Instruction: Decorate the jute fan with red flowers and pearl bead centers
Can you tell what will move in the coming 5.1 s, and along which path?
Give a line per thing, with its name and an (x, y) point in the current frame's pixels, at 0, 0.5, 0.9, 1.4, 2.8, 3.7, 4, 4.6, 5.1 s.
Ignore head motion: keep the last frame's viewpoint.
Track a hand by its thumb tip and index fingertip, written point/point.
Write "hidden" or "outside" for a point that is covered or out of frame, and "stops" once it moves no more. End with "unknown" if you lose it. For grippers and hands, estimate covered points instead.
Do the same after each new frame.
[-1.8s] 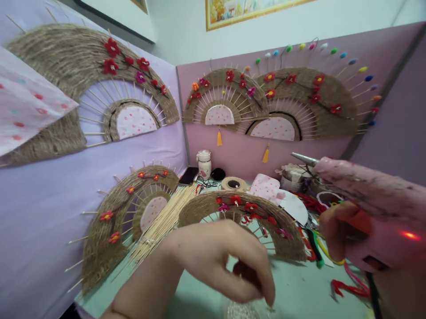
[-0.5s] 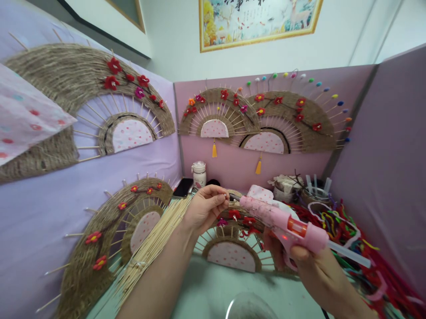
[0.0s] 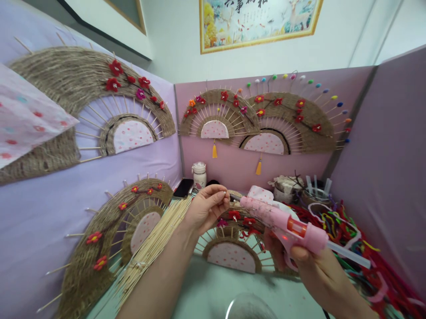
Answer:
right hand: (293, 246)/(279, 260) (292, 247)/(270, 248) (290, 247)/(269, 249) (288, 247)/(270, 252) (290, 247)/(270, 250) (293, 251)/(267, 248) (289, 250)/(271, 253) stops

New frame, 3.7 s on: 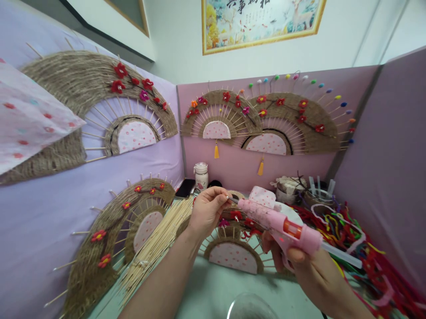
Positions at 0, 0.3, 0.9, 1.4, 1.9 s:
right hand: (294, 251)/(269, 249) (291, 250)/(272, 253) (289, 251)/(271, 253) (287, 249)/(270, 253) (288, 248)/(272, 257)

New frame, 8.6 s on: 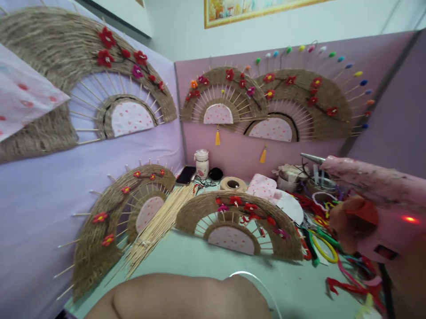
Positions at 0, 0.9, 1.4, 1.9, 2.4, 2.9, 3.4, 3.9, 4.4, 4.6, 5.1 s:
pink hot glue gun: hidden hidden (335, 191) (335, 200) (329, 203) (328, 202) (326, 202) (329, 202) stops
small white pearl bead: hidden hidden (262, 212) (249, 186) (247, 186) stops

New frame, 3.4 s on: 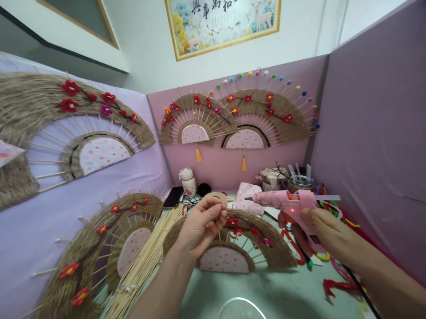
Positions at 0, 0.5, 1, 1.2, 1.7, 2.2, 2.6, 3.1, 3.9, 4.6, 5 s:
pink hot glue gun: (292, 206) (292, 206) (290, 206) (294, 206) (294, 207) (293, 207) (292, 207) (291, 207) (290, 208) (294, 208) (314, 207)
small white pearl bead: (221, 206) (221, 203) (218, 204) (219, 204) (218, 205) (218, 205) (217, 205) (218, 206) (218, 204) (215, 204) (237, 192)
left hand: (223, 205)/(219, 203) (222, 204)/(219, 199) (219, 204)/(217, 202) (219, 203)/(218, 204) (221, 202)/(218, 204) (220, 202)/(219, 205) (219, 202)/(218, 205) (220, 202)/(219, 205) (219, 202)/(218, 206) (218, 200)/(216, 203) (240, 191)/(236, 192)
right hand: (295, 208)/(302, 244) (295, 207)/(303, 244) (295, 208)/(304, 246) (297, 206)/(295, 234) (299, 207)/(305, 236) (296, 206)/(303, 235) (295, 206)/(292, 231) (294, 207)/(294, 234) (292, 208)/(291, 236) (298, 209)/(301, 237) (321, 206)/(318, 238)

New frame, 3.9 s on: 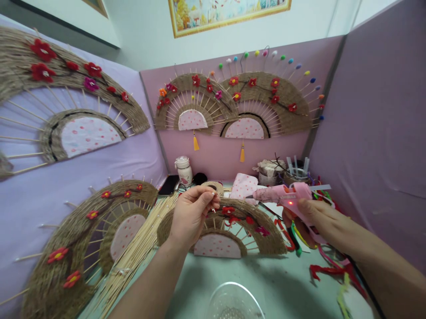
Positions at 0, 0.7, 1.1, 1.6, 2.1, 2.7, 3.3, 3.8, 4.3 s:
pink hot glue gun: (289, 198) (292, 199) (315, 198) (368, 194) (385, 195) (391, 196) (392, 196) (378, 196) (382, 195)
small white pearl bead: (214, 193) (212, 192) (235, 181) hidden hidden hidden hidden hidden hidden
left hand: (216, 190)/(215, 194) (215, 189)/(212, 192) (238, 180)/(235, 181) (249, 192)/(249, 193) (248, 192)/(250, 195) (248, 192)/(247, 196) (247, 187)/(251, 189) (237, 188)/(252, 194) (243, 190)/(253, 197)
right hand: (292, 199)/(286, 226) (298, 200)/(297, 227) (324, 197)/(314, 228) (407, 198)/(348, 224) outside/(368, 231) outside/(368, 230) outside/(365, 231) (417, 204)/(355, 230) outside/(355, 227)

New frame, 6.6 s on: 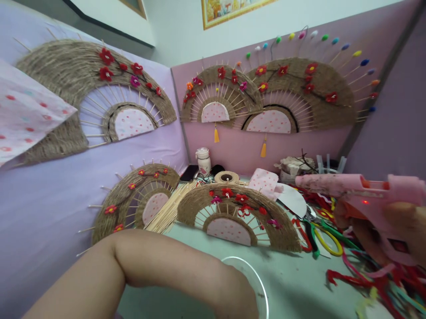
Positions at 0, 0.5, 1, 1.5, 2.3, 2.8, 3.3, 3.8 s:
pink hot glue gun: hidden hidden (366, 197) (343, 194) (332, 192) (342, 193) (338, 193) (333, 193)

